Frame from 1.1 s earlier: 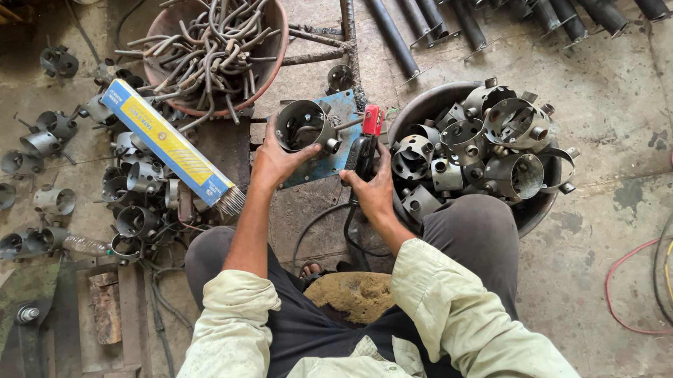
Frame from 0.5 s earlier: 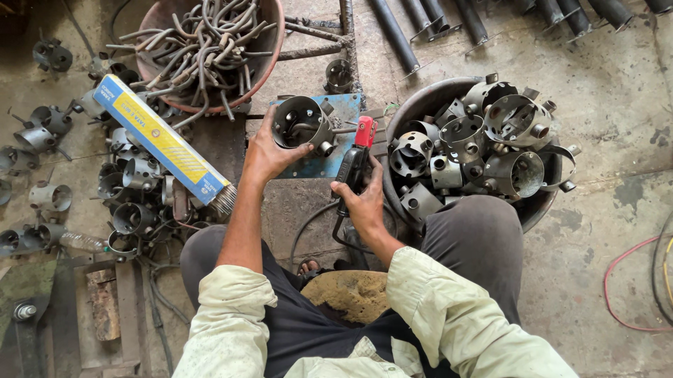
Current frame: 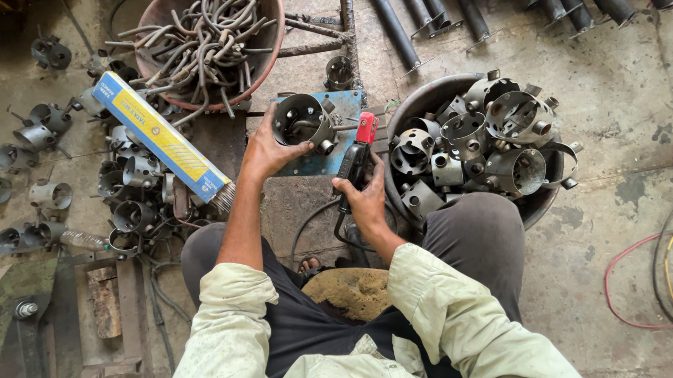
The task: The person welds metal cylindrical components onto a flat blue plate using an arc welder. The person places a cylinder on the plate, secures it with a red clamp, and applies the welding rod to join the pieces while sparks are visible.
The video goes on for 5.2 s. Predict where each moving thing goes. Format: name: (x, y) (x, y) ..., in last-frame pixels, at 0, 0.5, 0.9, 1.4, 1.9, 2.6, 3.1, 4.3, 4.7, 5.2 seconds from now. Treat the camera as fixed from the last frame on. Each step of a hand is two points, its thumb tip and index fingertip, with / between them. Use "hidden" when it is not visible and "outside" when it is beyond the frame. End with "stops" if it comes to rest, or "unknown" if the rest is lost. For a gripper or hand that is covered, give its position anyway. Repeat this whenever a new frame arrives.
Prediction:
red and black electrode holder: (359, 152) (358, 151) (351, 152) (341, 152) (340, 149) stops
left hand: (311, 153)/(269, 102) (312, 149)/(266, 101) (314, 139)/(269, 97) stops
right hand: (335, 181)/(365, 153) (335, 180)/(365, 152) (326, 181)/(364, 146) (317, 181)/(354, 150) (316, 179)/(350, 148) (315, 179)/(349, 145) (314, 180)/(350, 145) (317, 176)/(348, 144) (317, 177)/(349, 144) (325, 173)/(356, 144)

